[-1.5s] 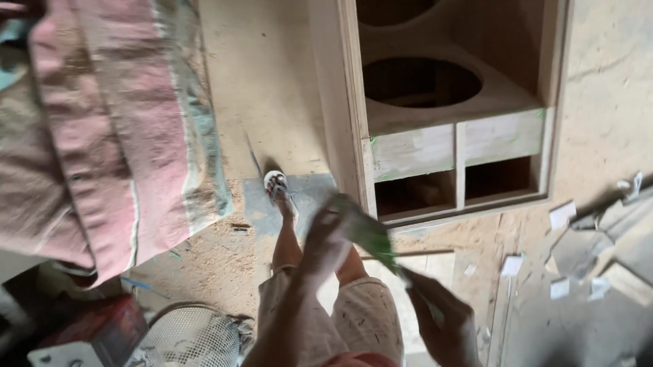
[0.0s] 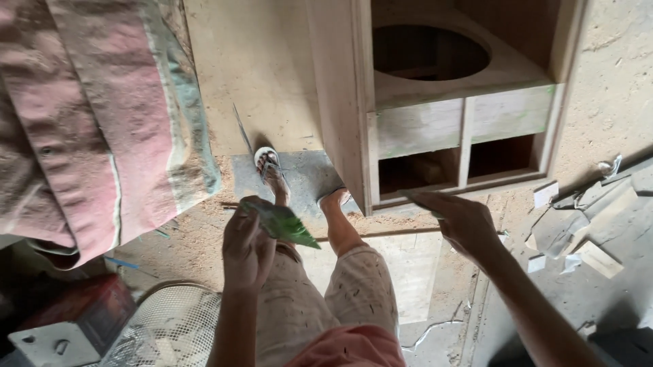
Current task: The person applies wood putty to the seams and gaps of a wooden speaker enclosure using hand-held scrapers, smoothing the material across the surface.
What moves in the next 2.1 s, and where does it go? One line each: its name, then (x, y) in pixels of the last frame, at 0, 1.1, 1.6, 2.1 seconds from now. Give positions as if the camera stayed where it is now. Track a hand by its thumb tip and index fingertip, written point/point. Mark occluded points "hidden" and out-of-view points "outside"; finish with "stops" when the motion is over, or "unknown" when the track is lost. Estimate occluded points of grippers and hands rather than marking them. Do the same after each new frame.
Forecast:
metal scraper loaded with green putty: (280, 222) (553, 75) outside outside
metal scraper with pale green grip: (423, 204) outside (407, 152) (442, 72)
left hand: (257, 211)/(267, 202) (523, 56)/(519, 50) outside outside
right hand: (431, 208)/(414, 195) (638, 270)/outside (404, 177)/(405, 164) (425, 80)/(430, 90)

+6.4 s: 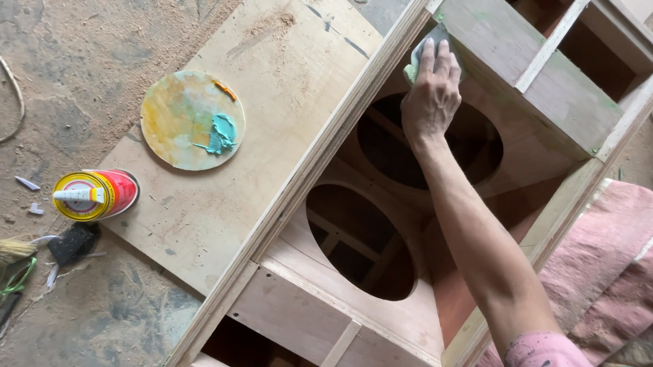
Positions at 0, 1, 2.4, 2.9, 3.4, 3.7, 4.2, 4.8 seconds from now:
metal scraper loaded with green putty: hidden hidden (174, 283) (186, 271) (190, 265) (193, 262) (191, 262) (191, 268)
metal scraper with pale green grip: (426, 53) (435, 201) (318, 233) (361, 261) (343, 251) (362, 274) (365, 266) (297, 238)
right hand: (427, 70)/(436, 38) (439, 202)/(435, 190) (337, 240)/(312, 232) (378, 268)/(358, 256) (380, 265)/(335, 249) (385, 282)/(355, 274) (391, 256)/(363, 265) (318, 247)/(305, 245)

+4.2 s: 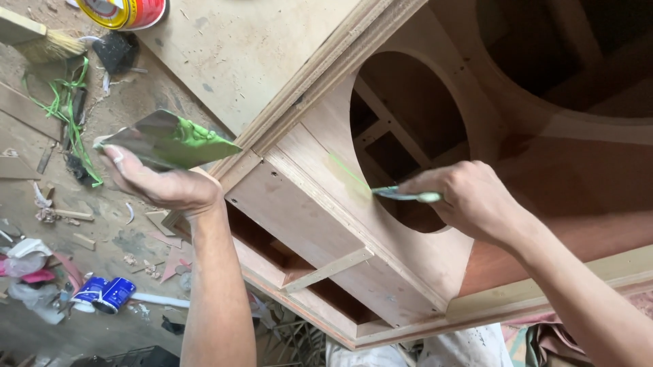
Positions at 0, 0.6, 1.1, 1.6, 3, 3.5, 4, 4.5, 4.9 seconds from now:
metal scraper loaded with green putty: (168, 143) (177, 144) (169, 148) (161, 161) (144, 174) (135, 175) (122, 184) (91, 191) (166, 189)
metal scraper with pale green grip: (403, 194) (320, 141) (359, 129) (377, 192) (410, 86) (430, 66) (432, 49) (394, 62) (394, 112)
left hand: (115, 157)/(142, 156) (109, 147)/(115, 133) (96, 148)/(127, 136) (116, 165)/(162, 151) (129, 169)/(160, 163) (123, 171)/(154, 169) (119, 181)/(129, 182) (85, 196)/(117, 192) (147, 180)/(170, 180)
right hand: (443, 194)/(400, 191) (345, 162)/(330, 152) (376, 149)/(344, 128) (398, 168)/(374, 192) (419, 96)/(453, 90) (441, 78)/(473, 71) (436, 83)/(469, 78) (440, 123)/(458, 123) (411, 131)/(424, 132)

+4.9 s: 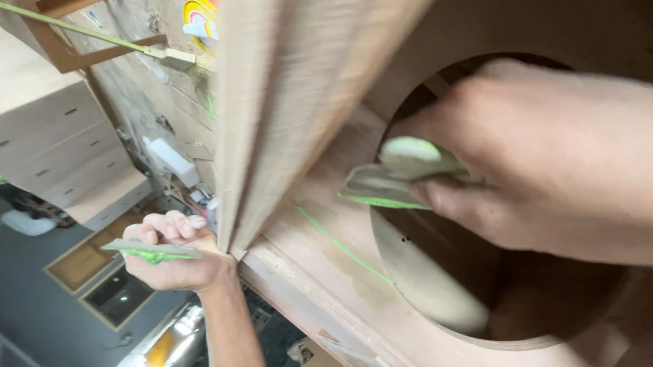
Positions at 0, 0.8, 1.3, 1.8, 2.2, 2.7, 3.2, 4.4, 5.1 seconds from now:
metal scraper loaded with green putty: (151, 251) (152, 223) (158, 222) (188, 195) (151, 207) (107, 280) (143, 362) (160, 157) (163, 154)
metal scraper with pale green grip: (398, 176) (287, 225) (296, 222) (311, 197) (291, 202) outside outside (292, 194) (298, 178)
left hand: (131, 245)/(156, 241) (99, 228)/(118, 202) (107, 224)/(138, 217) (146, 210)/(148, 199) (107, 236)/(140, 230) (97, 317)/(120, 284) outside/(123, 330) (130, 205)/(120, 200) (134, 204)/(121, 200)
right hand: (426, 210)/(449, 214) (307, 246)/(278, 229) (304, 231)/(271, 215) (358, 187)/(280, 179) (344, 203)/(277, 216) outside outside (294, 214)/(269, 202) (322, 157)/(334, 167)

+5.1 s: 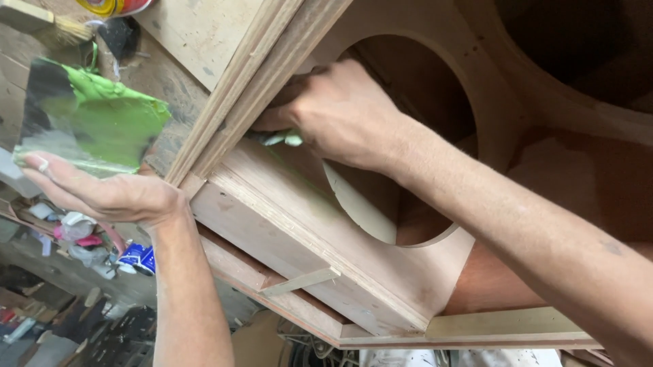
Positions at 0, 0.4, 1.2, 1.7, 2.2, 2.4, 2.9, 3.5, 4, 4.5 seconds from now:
metal scraper loaded with green putty: (90, 119) (101, 115) (358, 280) (2, 353) (91, 155) (87, 168) (82, 187) (75, 171) (97, 145) (105, 120)
metal scraper with pale green grip: (273, 133) (309, 173) outside (368, 231) (292, 119) (303, 118) (300, 124) (280, 140) (344, 203) (283, 209)
left hand: (57, 173)/(24, 174) (64, 170)/(33, 163) (285, 270)/(334, 249) (2, 341)/(49, 289) (31, 174)/(55, 154) (26, 181)/(63, 151) (16, 179)/(60, 171) (20, 177)/(71, 164) (41, 167)/(52, 145) (48, 135)/(58, 120)
right hand: (294, 114)/(305, 122) (325, 173)/(300, 182) outside (403, 257)/(346, 231) (312, 110)/(264, 115) (317, 92)/(276, 105) (293, 111)/(267, 112) (289, 118)/(259, 119) (378, 214)/(323, 222) (291, 219)/(280, 209)

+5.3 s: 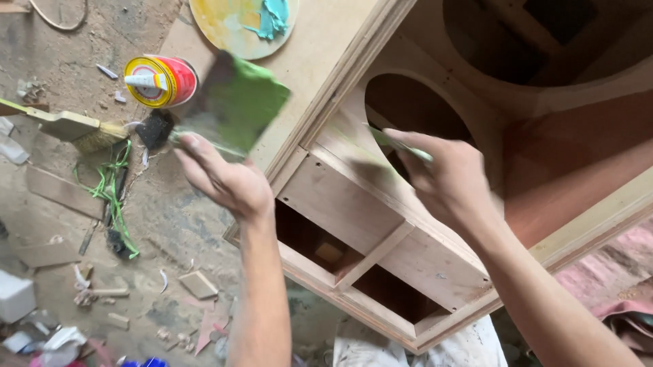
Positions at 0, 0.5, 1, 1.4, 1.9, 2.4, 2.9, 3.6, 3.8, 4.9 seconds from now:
metal scraper loaded with green putty: (235, 106) (233, 106) (235, 109) (230, 103) (233, 108) (233, 99) (252, 93) (254, 93) (249, 94) (256, 87)
metal scraper with pale green grip: (398, 145) (362, 114) (372, 121) (336, 143) (360, 120) (429, 153) (335, 156) (370, 202) (354, 159) (343, 153)
left hand: (194, 137)/(187, 118) (195, 124)/(176, 124) (200, 128)/(182, 134) (204, 126)/(192, 120) (197, 135)/(187, 132) (200, 122)/(192, 120) (212, 115)/(206, 110) (213, 107)/(206, 102) (213, 109)/(203, 106) (216, 101)/(202, 95)
right hand: (404, 156)/(387, 143) (375, 121)/(361, 118) (385, 130)/(370, 129) (360, 162)/(339, 158) (365, 128)/(356, 125) (429, 166)/(407, 163) (356, 175)/(341, 168) (386, 228)/(361, 198) (382, 183)/(358, 166) (363, 174)/(360, 172)

